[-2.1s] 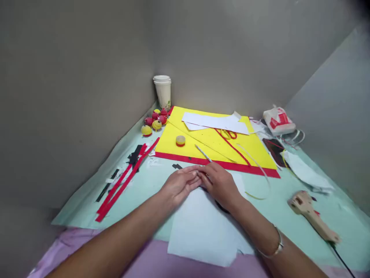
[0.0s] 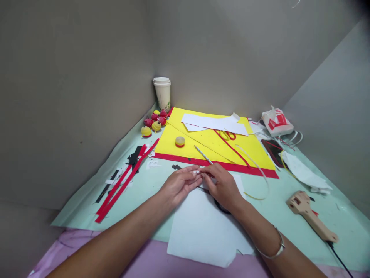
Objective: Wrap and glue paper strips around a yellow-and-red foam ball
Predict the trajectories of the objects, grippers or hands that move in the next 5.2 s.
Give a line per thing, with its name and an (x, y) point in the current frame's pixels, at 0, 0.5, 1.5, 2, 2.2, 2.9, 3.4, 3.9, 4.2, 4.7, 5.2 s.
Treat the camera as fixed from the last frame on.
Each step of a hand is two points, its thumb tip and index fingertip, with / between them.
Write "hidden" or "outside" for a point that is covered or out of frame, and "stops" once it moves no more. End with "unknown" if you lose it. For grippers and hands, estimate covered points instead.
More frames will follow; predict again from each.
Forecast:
tiny white paper cutouts: (196, 172) (196, 173) (195, 171) (192, 167) (191, 166) (192, 166) (193, 166) (193, 167) (193, 167) (194, 168) (195, 170)
left hand: (198, 176)/(199, 167) (198, 176)/(199, 168) (196, 177)/(197, 166) (190, 169)/(193, 162) (189, 169)/(193, 161) (192, 170)/(194, 161) (196, 171)/(195, 162) (196, 171)/(196, 162) stops
right hand: (206, 175)/(200, 173) (203, 178)/(197, 175) (208, 179)/(202, 177) (224, 207)/(218, 206) (225, 208)/(218, 206) (225, 210)/(218, 205) (229, 206)/(217, 199) (228, 205)/(218, 199) stops

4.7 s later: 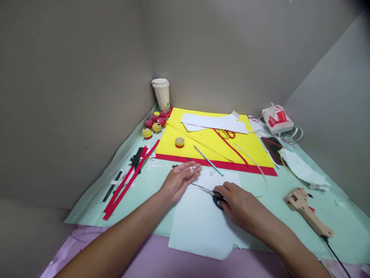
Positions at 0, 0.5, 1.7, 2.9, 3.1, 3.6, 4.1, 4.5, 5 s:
left hand: (196, 171)/(195, 164) (196, 171)/(196, 164) (195, 172)/(196, 165) (182, 162)/(183, 158) (181, 164)/(182, 160) (181, 165)/(182, 161) (183, 153)/(184, 150) (186, 154)/(188, 152) (186, 155)/(188, 153)

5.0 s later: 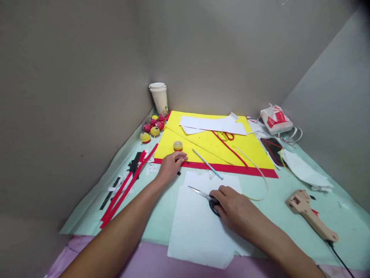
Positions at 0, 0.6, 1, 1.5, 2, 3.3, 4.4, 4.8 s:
left hand: (185, 159)/(187, 156) (185, 160)/(186, 155) (185, 160)/(184, 154) (181, 157)/(182, 153) (179, 164)/(181, 164) (179, 163)/(182, 164) (180, 163)/(182, 164) (179, 162)/(180, 161)

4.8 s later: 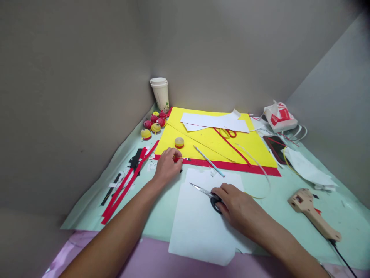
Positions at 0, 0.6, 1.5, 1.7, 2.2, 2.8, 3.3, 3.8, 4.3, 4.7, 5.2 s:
light blue pen: (209, 161) (209, 161) (209, 161) (209, 161) (209, 161) (209, 161) (207, 159) (214, 142) (223, 157) (225, 156) (229, 156)
left hand: (180, 159)/(181, 158) (183, 161)/(187, 161) (183, 161)/(190, 159) (186, 162)/(191, 159) (198, 162)/(200, 165) (195, 167)/(197, 167) (210, 189)/(207, 190) (211, 193)/(207, 193) stops
right hand: (221, 203)/(214, 198) (221, 203)/(214, 199) (221, 203)/(214, 198) (221, 203)/(214, 198) (222, 204)/(215, 199) (225, 194)/(217, 190) (218, 169)/(219, 173) (212, 153)/(216, 158) (206, 160)/(206, 160) (207, 160)/(207, 159) (213, 158)/(211, 157)

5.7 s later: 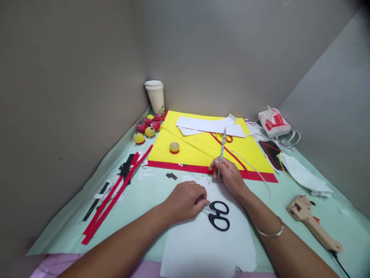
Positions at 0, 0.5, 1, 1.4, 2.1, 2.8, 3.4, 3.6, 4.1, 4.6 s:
light blue pen: (222, 152) (196, 172) (188, 178) stops
left hand: (207, 203)/(204, 203) (200, 174)/(196, 170) (184, 160)/(184, 172) stops
right hand: (215, 160)/(212, 167) (199, 182)/(202, 187) (211, 164)/(208, 166) (202, 167)/(203, 171) (210, 167)/(208, 171) (212, 167)/(209, 170) (206, 167)/(204, 170) (205, 168)/(204, 171) (208, 170)/(203, 171) (207, 167)/(209, 168)

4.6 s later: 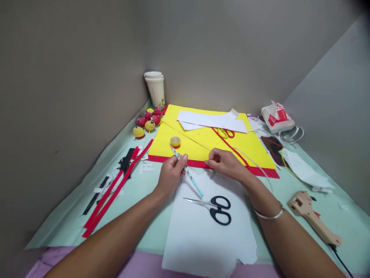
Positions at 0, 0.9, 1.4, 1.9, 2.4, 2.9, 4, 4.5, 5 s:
light blue pen: (187, 171) (187, 171) (187, 171) (187, 171) (186, 171) (184, 169) (219, 151) (214, 151) (216, 149)
left hand: (188, 156)/(185, 168) (188, 155)/(184, 169) (187, 155)/(184, 168) (188, 156)/(184, 169) (186, 155)/(183, 168) (183, 152)/(181, 166) (193, 182)/(193, 178) (184, 172)/(184, 169) (175, 167)/(171, 172)
right hand: (209, 162)/(210, 163) (208, 164)/(208, 168) (210, 164)/(208, 169) (209, 164)/(207, 169) (209, 164)/(207, 166) (200, 168)/(201, 172) (203, 152)/(200, 157) (205, 150)/(202, 161) (207, 150)/(203, 160)

